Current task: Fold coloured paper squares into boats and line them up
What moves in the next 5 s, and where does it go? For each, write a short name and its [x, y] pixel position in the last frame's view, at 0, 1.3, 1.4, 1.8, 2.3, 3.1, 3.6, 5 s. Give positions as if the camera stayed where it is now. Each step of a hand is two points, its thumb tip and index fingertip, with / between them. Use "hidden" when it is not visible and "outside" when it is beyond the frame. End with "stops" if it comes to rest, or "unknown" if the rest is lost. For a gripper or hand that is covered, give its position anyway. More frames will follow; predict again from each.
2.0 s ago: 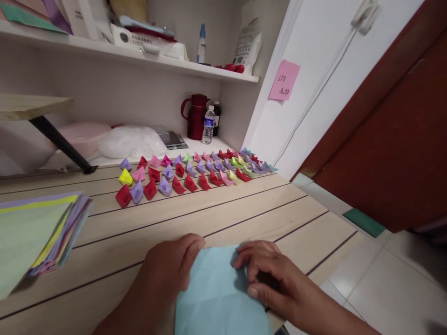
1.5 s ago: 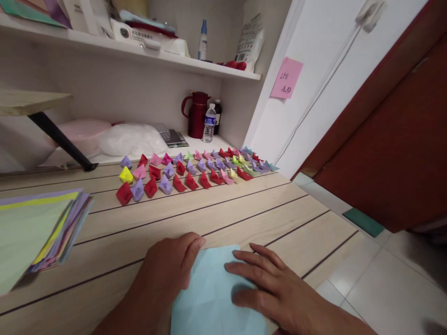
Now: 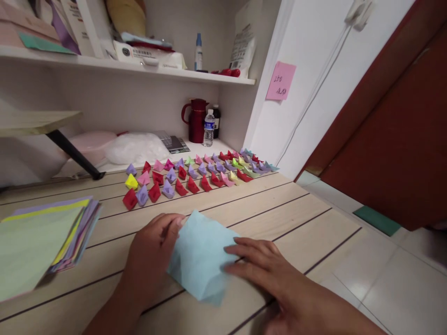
light blue paper square: [201, 256] [206, 290] [205, 288] [213, 318] [200, 305] [200, 301] [202, 297] outside
right hand: outside/[230, 274] [235, 305]/[237, 300] [240, 304]/[235, 271] outside/[225, 325] [224, 277]/[236, 281] [222, 271]/[234, 272] [230, 256]/[228, 252] [267, 301]/[267, 293]

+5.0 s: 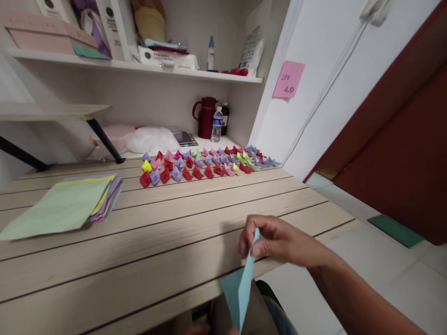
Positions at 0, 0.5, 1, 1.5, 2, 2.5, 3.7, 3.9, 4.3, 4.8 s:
light blue paper square: [241, 284] [229, 271] [217, 267] [209, 264] [208, 263] [206, 259] [198, 267] [190, 210] [190, 203] [186, 204]
right hand: [247, 248]/[248, 247] [201, 257]/[201, 252] [249, 300]/[221, 254] [223, 269]/[224, 261] [219, 255]/[227, 252] [228, 242]/[221, 230] [227, 202]/[217, 211] [199, 169]/[191, 182] [190, 189]/[191, 198] [184, 193]/[195, 200]

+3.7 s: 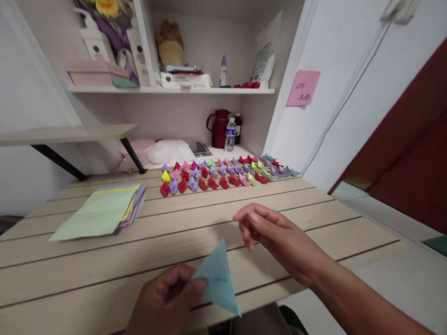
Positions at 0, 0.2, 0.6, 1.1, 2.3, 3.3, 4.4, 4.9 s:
light blue paper square: [218, 279] [209, 220] [208, 213] [205, 214] [213, 223] [218, 240] [224, 268] [223, 272]
left hand: [207, 281]/[202, 293] [205, 219]/[202, 222] [205, 214]/[200, 223] [200, 211]/[199, 216] [207, 213]/[205, 227] [191, 221]/[181, 211] [213, 280]/[217, 273] [204, 281]/[214, 281]
right hand: [246, 215]/[236, 223] [216, 180]/[208, 192] [208, 200]/[209, 209] [203, 204]/[213, 211] [212, 197]/[204, 196] [218, 229]/[212, 217] [224, 257]/[227, 256] [228, 265]/[224, 257]

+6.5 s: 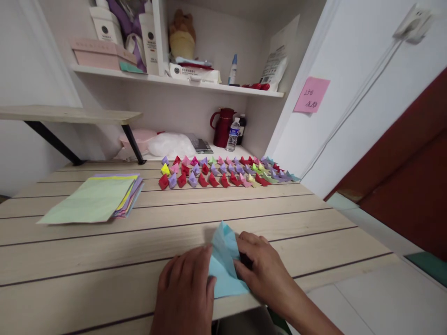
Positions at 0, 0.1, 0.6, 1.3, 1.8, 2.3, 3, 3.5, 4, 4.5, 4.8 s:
light blue paper square: [225, 263] [228, 263] [229, 273] [228, 278] [226, 260] [224, 266] [231, 253] [220, 255] [214, 249] [211, 239] [215, 239]
left hand: [204, 277]/[211, 251] [206, 278]/[213, 254] [203, 283]/[219, 266] [203, 285]/[217, 264] [201, 290]/[211, 266] [215, 288]/[220, 277] [214, 250]/[205, 233] [215, 248]/[207, 241] [209, 242]/[201, 239] [186, 233]/[191, 225] [209, 252]/[194, 223]
right hand: [237, 262]/[231, 262] [236, 264]/[233, 259] [239, 263]/[233, 268] [240, 276]/[226, 271] [237, 253]/[236, 249] [236, 313]/[220, 251] [232, 246]/[232, 218] [232, 248]/[233, 216] [236, 253]/[231, 217] [230, 260]/[235, 261] [229, 256]/[238, 255]

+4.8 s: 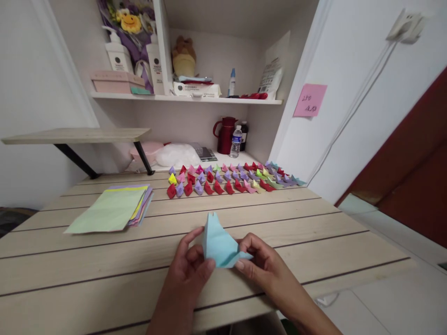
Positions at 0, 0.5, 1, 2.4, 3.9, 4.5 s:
light blue paper square: [221, 245] [238, 238] [245, 255] [222, 248] [241, 253] [244, 263]
left hand: [216, 257]/[202, 230] [203, 247]/[192, 231] [227, 264]/[237, 256] [227, 254]/[224, 256] [225, 246]/[223, 255] [230, 253]/[222, 266]
right hand: [236, 261]/[245, 260] [247, 240]/[252, 256] [251, 235]/[246, 259] [242, 252]/[245, 223] [250, 245]/[256, 262] [268, 245]/[244, 228]

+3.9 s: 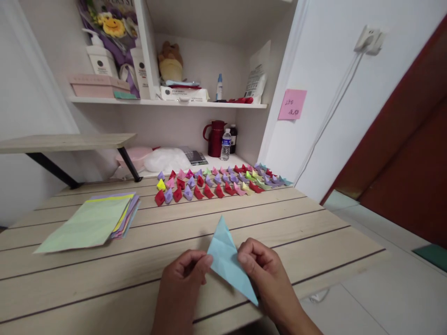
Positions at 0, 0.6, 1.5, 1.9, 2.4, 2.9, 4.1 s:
light blue paper square: [228, 261] [231, 272] [231, 282] [222, 296] [220, 305] [222, 303] [221, 312]
left hand: [213, 255]/[211, 264] [217, 262]/[210, 277] [217, 267]/[216, 260] [206, 269]/[212, 273] [187, 318]/[213, 275] [188, 311]/[209, 273] [201, 310]/[205, 309]
right hand: [237, 252]/[244, 269] [253, 252]/[231, 235] [225, 276]/[225, 271] [229, 286]/[223, 278] [240, 301]/[222, 283] [238, 286]/[220, 287] [233, 295]/[233, 296]

